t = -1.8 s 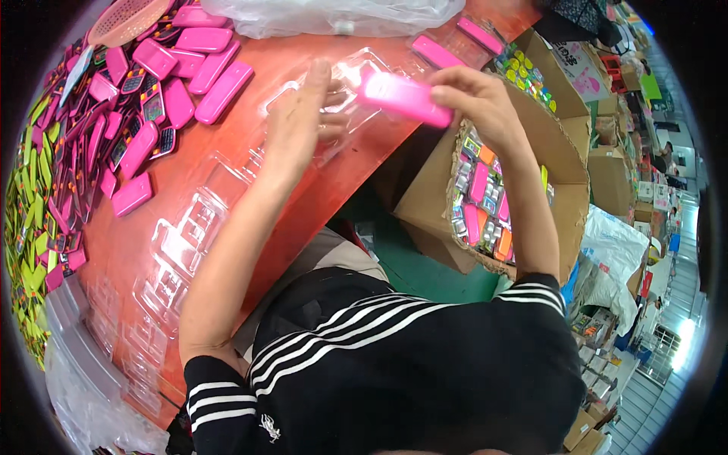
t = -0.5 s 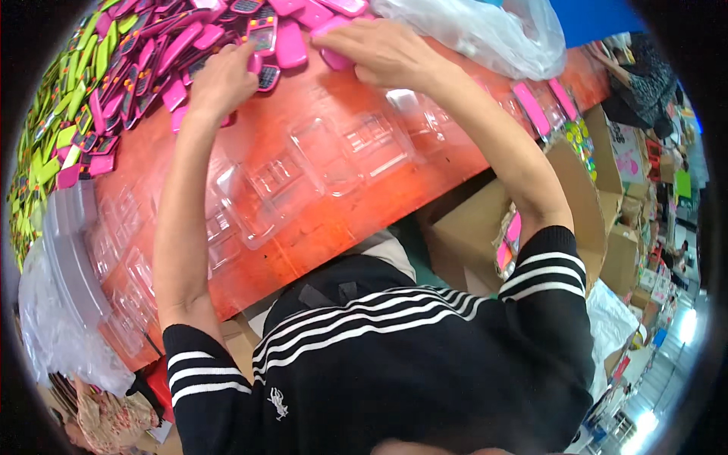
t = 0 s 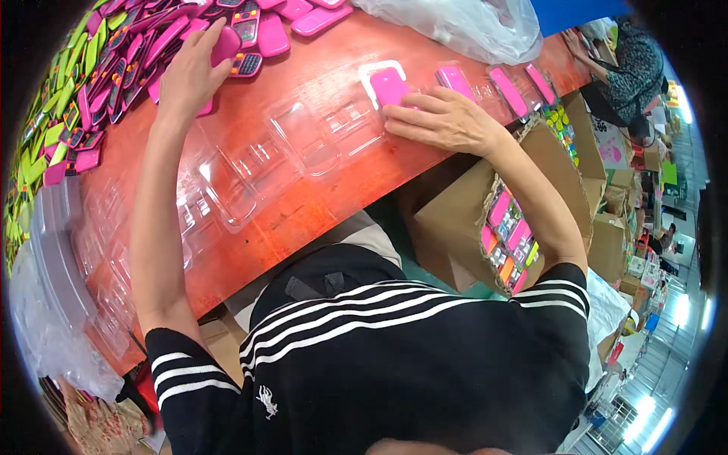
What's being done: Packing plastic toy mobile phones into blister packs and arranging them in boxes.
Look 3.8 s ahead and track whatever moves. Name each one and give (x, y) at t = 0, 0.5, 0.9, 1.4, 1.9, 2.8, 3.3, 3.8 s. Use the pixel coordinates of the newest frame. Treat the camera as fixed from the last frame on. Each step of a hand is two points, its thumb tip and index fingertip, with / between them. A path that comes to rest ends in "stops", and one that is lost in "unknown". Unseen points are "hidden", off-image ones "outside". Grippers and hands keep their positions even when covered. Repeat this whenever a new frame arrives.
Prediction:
pink toy phone: (224, 45) (285, 85) (320, 88) (306, 129) (280, 136) stops
green toy phone: hidden hidden hidden hidden hidden (104, 25) (97, 39) (180, 141)
left hand: (221, 59)/(219, 20) (302, 94)/(275, 30) (247, 118)/(230, 65) (228, 113)/(225, 93) (106, 55)/(68, 63) (79, 69)/(78, 64) unknown
right hand: (423, 127)/(388, 120) (325, 57)/(320, 47) (365, 78)/(362, 66) (342, 139)/(348, 130) (246, 107)/(254, 104) (111, 31)/(114, 18) (112, 14)/(107, 33) (176, 154)/(181, 115)

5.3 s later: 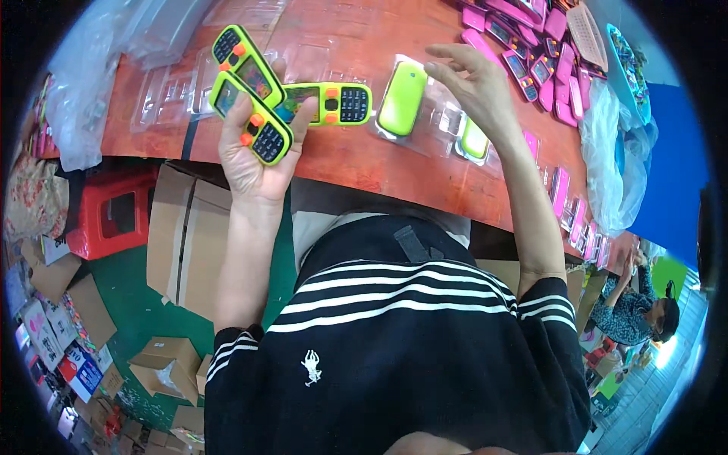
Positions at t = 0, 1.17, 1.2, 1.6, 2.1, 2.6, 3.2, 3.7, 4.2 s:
green toy phone: (324, 104) (302, 66) (300, 66) (304, 62) (309, 57) stops
green toy phone: (247, 64) (228, 113) (229, 113) (270, 124) (203, 70) (213, 77) stops
green toy phone: (250, 117) (223, 167) (223, 167) (234, 179) (207, 184) (197, 168) (152, 90) (144, 97) (157, 66)
left hand: (237, 99)/(249, 69) (222, 150)/(231, 124) (225, 149)/(236, 124) (234, 160)/(252, 138) (164, 186)/(203, 146) (158, 162)/(215, 135) (129, 149)/(121, 136) (158, 119)/(146, 111) outside
right hand: (427, 68)/(429, 51) (310, 88)/(294, 68) (304, 89)/(295, 62) (244, 94)/(242, 83) (206, 92)/(188, 85) (179, 137)/(195, 108) (150, 68)/(155, 53) (226, 75)/(230, 68) outside

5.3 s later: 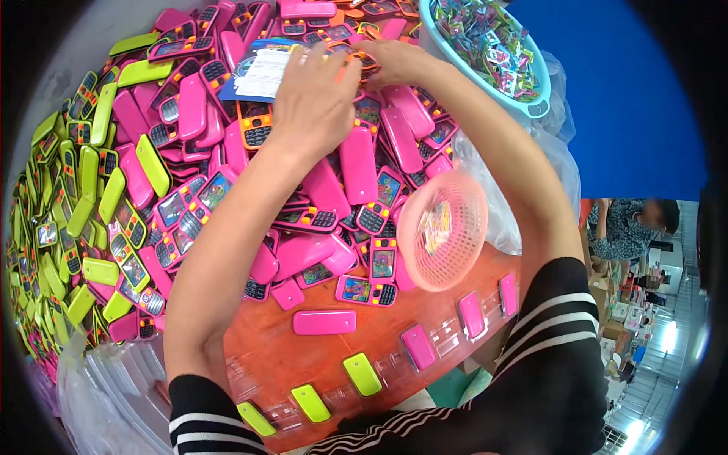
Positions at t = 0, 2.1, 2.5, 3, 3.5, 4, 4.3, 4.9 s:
orange toy phone: hidden hidden (166, 376) (154, 368) (181, 391) (172, 391) stops
orange toy phone: hidden hidden (208, 439) (211, 428) (227, 435) (217, 427) (236, 426) (200, 366)
orange toy phone: hidden (167, 412) outside outside outside outside outside outside
left hand: (337, 91)/(341, 63) (99, 410)/(106, 390) outside outside/(210, 454) outside outside/(220, 453) outside/(234, 449) (244, 451)/(244, 444)
right hand: (366, 80)/(355, 46) (104, 336)/(100, 320) (160, 391)/(155, 381) (150, 384)/(140, 368) (178, 406)/(179, 413) (216, 440)/(200, 423) (248, 450)/(230, 435) (226, 396)/(213, 398)

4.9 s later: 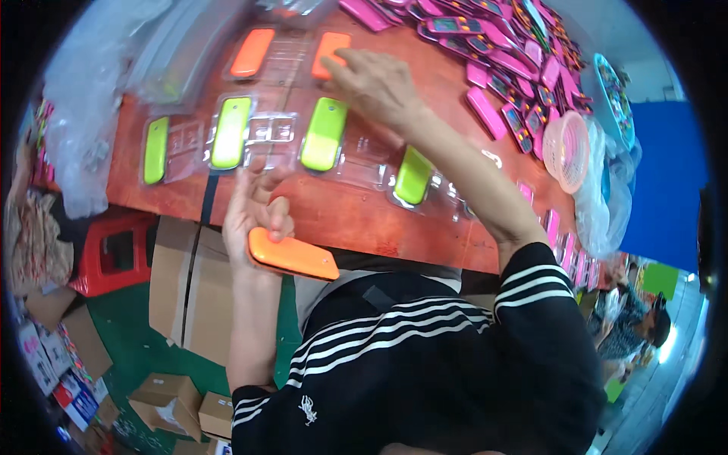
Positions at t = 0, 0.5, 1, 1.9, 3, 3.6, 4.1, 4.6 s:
pink toy phone: (486, 114) (486, 114) (480, 106) (433, 204) (475, 103) hidden hidden hidden
orange toy phone: (292, 254) (345, 215) (402, 203) (440, 172) (455, 105) (541, 40) stops
left hand: (235, 176)/(260, 157) (231, 157)/(280, 121) (315, 149)/(357, 133) (394, 152)/(434, 160) (421, 170)/(401, 128) (286, 136)/(284, 117) (269, 13)/(261, 8) outside
right hand: (334, 84)/(328, 66) (346, 228)/(336, 190) (474, 121)/(486, 95) (451, 218)/(433, 206) (455, 145)/(472, 90) (501, 24)/(515, 16) outside outside

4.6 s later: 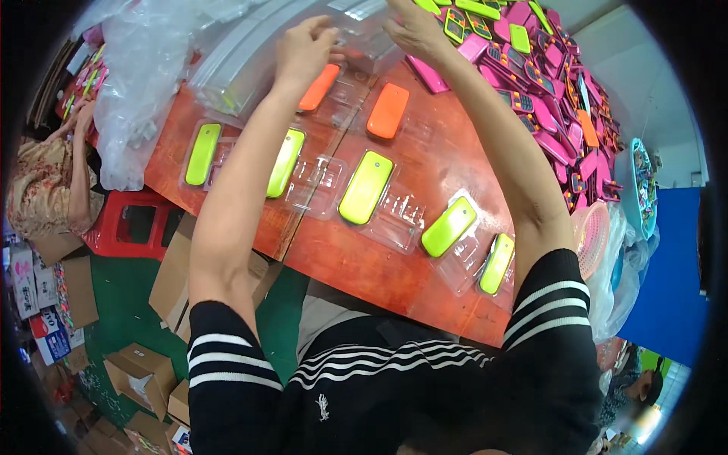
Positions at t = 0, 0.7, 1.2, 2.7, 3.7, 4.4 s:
green toy phone: (449, 226) (441, 227) (443, 223) (420, 217) stops
pink plastic basket: (589, 239) (589, 239) (589, 239) (580, 232) (582, 227) (578, 261)
stack of colorful cards: (584, 247) (584, 247) (584, 247) (559, 221) (590, 215) (541, 265)
left hand: (334, 29)/(330, 22) (384, 232)/(381, 175) (411, 251)/(427, 210) (566, 230)/(572, 197) (574, 219)/(577, 186) (555, 251)/(557, 253)
right hand: (389, 20)/outside (424, 247)/(457, 195) (422, 276)/(433, 232) (556, 237)/(573, 212) (599, 228)/(603, 219) (563, 254)/(563, 253)

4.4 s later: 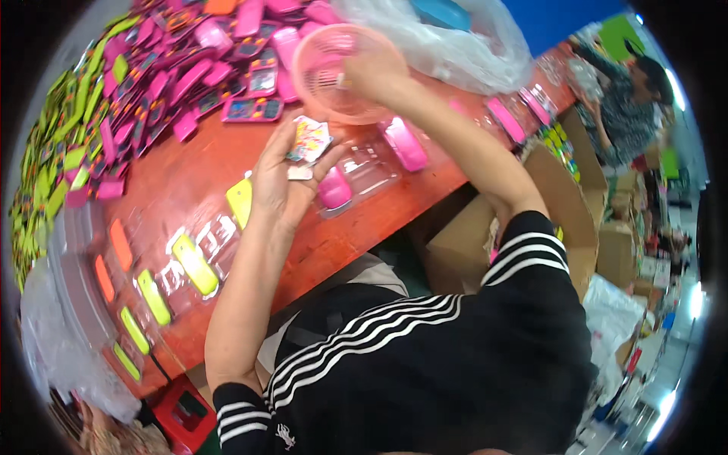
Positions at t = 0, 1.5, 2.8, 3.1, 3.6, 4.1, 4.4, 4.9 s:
stack of colorful cards: (308, 141) (474, 144) (484, 145) (481, 139) (481, 154) (476, 152) stops
small printed card: hidden hidden hidden hidden hidden (514, 151) (521, 128) (524, 126)
left hand: (284, 123)/(302, 113) (479, 137)/(473, 123) (473, 95)/(491, 136) (493, 139)/(483, 123) (498, 148)/(484, 134) (486, 143)/(476, 134) (487, 138)/(476, 130) (481, 139)/(472, 131)
right hand: (353, 82)/(357, 79) (551, 116)/(549, 107) (492, 146)/(487, 129) (497, 143)/(487, 136) (501, 156)/(502, 134) (518, 151)/(509, 134) (525, 129)/(518, 121) (534, 123)/(532, 116)

